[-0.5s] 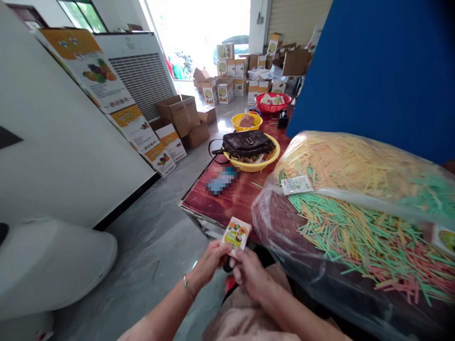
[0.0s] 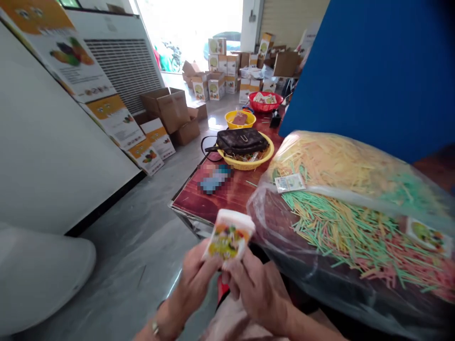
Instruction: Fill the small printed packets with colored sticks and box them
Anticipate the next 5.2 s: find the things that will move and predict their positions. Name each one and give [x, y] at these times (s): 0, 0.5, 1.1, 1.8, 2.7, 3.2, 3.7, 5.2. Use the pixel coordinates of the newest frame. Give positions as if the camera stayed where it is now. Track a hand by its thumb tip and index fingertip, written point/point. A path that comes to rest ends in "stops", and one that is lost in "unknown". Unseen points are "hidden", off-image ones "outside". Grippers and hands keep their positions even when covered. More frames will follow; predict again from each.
stack of small printed packets: [229, 239] [235, 243] [282, 204] [288, 206] [291, 203] [291, 203] [291, 203] [283, 208]
large clear bag of colored sticks: [352, 213] [352, 213] [352, 213] [319, 208] [324, 199] [326, 192] [342, 197] [369, 206]
left hand: [229, 254]/[226, 265] [232, 250]/[226, 268] [279, 214]/[272, 219] [297, 217]/[285, 208] [370, 252]/[386, 253] [366, 233]/[382, 234] [371, 244]/[387, 241] [278, 205]/[275, 204]
right hand: [232, 251]/[228, 260] [237, 246]/[233, 262] [283, 216]/[280, 222] outside [440, 243]/outside [436, 226]/[453, 228] unknown

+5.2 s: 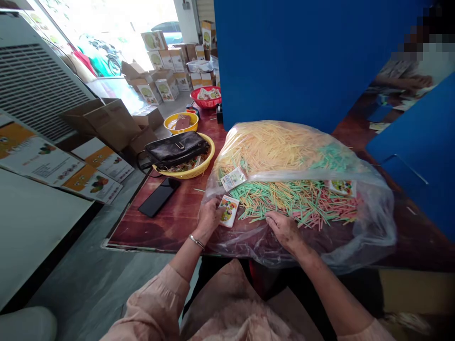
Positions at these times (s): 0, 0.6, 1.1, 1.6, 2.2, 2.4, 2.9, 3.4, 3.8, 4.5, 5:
small printed packet: hidden hidden hidden hidden hidden [242, 221] [257, 226] [258, 228] [258, 229] [263, 229] [269, 231]
left hand: [224, 208]/[223, 207] [211, 191]/[213, 191] [212, 202]/[211, 202] [218, 207]/[217, 205] [214, 209]/[218, 205] [234, 215]/[235, 214] [252, 221]/[250, 222] [252, 224]/[251, 225] [252, 225]/[250, 226] [262, 226]/[256, 227] [269, 229]/[263, 233]
right hand: [268, 217]/[263, 217] [253, 211]/[248, 208] [225, 226]/[220, 212] [237, 233]/[235, 233] [287, 192]/[284, 188] [285, 189]/[281, 186] [283, 189]/[280, 188] [286, 191]/[284, 190] [287, 190]/[283, 191] [286, 215]/[286, 202] [295, 207]/[293, 206]

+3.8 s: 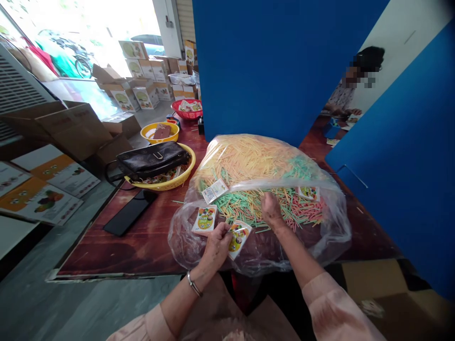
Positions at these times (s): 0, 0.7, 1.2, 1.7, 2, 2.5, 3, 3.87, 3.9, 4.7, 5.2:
small printed packet: [237, 238] [242, 237] [248, 239] [248, 242] [247, 246] [249, 248] [248, 252] [249, 252] [249, 253] [249, 249] [243, 245]
small bunch of colored sticks: hidden [264, 214] [269, 213] [259, 222] [255, 227] [270, 216] [263, 224] [265, 226] [265, 226] [259, 227] hidden
left hand: [232, 234]/[230, 236] [241, 235]/[236, 236] [248, 237]/[243, 241] [248, 238]/[244, 244] [246, 239]/[242, 245] [250, 238]/[250, 246] [253, 240]/[250, 247] [251, 242]/[247, 247] [251, 242]/[248, 247] [252, 239]/[250, 240] [244, 235]/[243, 237]
right hand: [263, 197]/[260, 199] [263, 221]/[263, 209] [271, 213]/[269, 212] [258, 228]/[255, 217] [258, 226]/[254, 225] [273, 212]/[271, 212] [266, 220]/[264, 220] [266, 225]/[264, 225] [268, 224]/[266, 224] [262, 227]/[256, 215] [277, 227]/[276, 227]

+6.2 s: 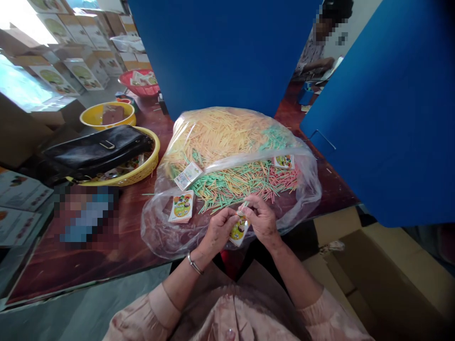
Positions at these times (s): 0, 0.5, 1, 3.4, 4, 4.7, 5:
large clear bag of colored sticks: [232, 173] [221, 175] [221, 176] [223, 173] stops
small printed packet: [239, 228] [237, 224] [257, 221] [306, 202] stops
small printed packet: hidden hidden hidden hidden [199, 208] [218, 214] [215, 216]
small bunch of colored sticks: hidden hidden hidden hidden [237, 175] [237, 197] [236, 200]
left hand: [239, 217]/[237, 221] [238, 215]/[234, 216] [259, 212]/[254, 213] [172, 202]/[174, 203] [197, 203]/[194, 201] [216, 210]/[215, 214] [213, 212]/[211, 215]
right hand: [242, 209]/[241, 202] [281, 207]/[282, 203] [269, 205]/[266, 194] [240, 183]/[236, 180] [237, 176]/[233, 176] [234, 196]/[231, 197] [234, 198]/[232, 199]

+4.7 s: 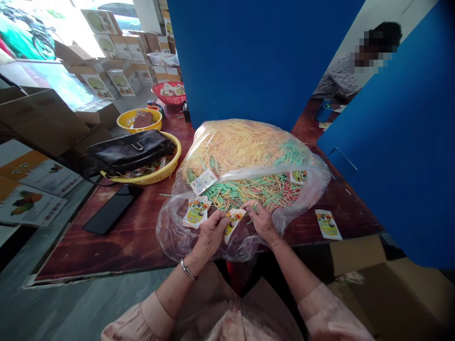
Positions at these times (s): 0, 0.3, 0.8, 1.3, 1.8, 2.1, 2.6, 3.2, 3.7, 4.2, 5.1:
small printed packet: [232, 223] [230, 225] [241, 223] [243, 225] [242, 221] [241, 228] [242, 226] [241, 229] [243, 222] [332, 224] [323, 224]
small bunch of colored sticks: [252, 207] [251, 211] [265, 200] [266, 197] [260, 205] [258, 207] [263, 203] [250, 208] hidden hidden hidden
left hand: [231, 218]/[229, 222] [228, 220]/[225, 223] [238, 224]/[237, 230] [241, 225]/[238, 231] [239, 223]/[238, 228] [240, 223]/[237, 226] [241, 224]/[238, 226] [242, 223]/[240, 222] [243, 218]/[240, 214] unknown
right hand: [249, 207]/[246, 207] [249, 209]/[246, 209] [268, 189]/[268, 187] [263, 193]/[264, 193] [257, 206]/[256, 206] [257, 205]/[257, 203] [262, 202]/[263, 201] [250, 210]/[248, 203] [249, 218]/[248, 204] [337, 218]/[335, 215] [243, 195]/[247, 190]

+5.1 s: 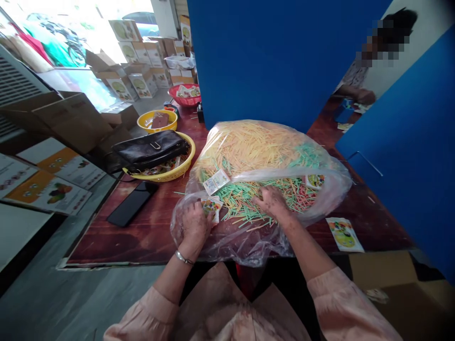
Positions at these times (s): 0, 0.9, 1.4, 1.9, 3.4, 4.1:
small printed packet: hidden [228, 222] [245, 227] [248, 228] [250, 234] [245, 231]
small bunch of colored sticks: hidden hidden [261, 192] [273, 193] [248, 214] hidden
left hand: [212, 211]/[203, 205] [225, 217]/[221, 216] [244, 224]/[241, 225] [246, 222]/[243, 226] [254, 221]/[251, 223] [244, 224]/[241, 227]
right hand: [255, 197]/[259, 192] [266, 195]/[262, 195] [266, 197]/[259, 193] [270, 192]/[265, 192] [255, 217]/[245, 207] [268, 198]/[266, 198]

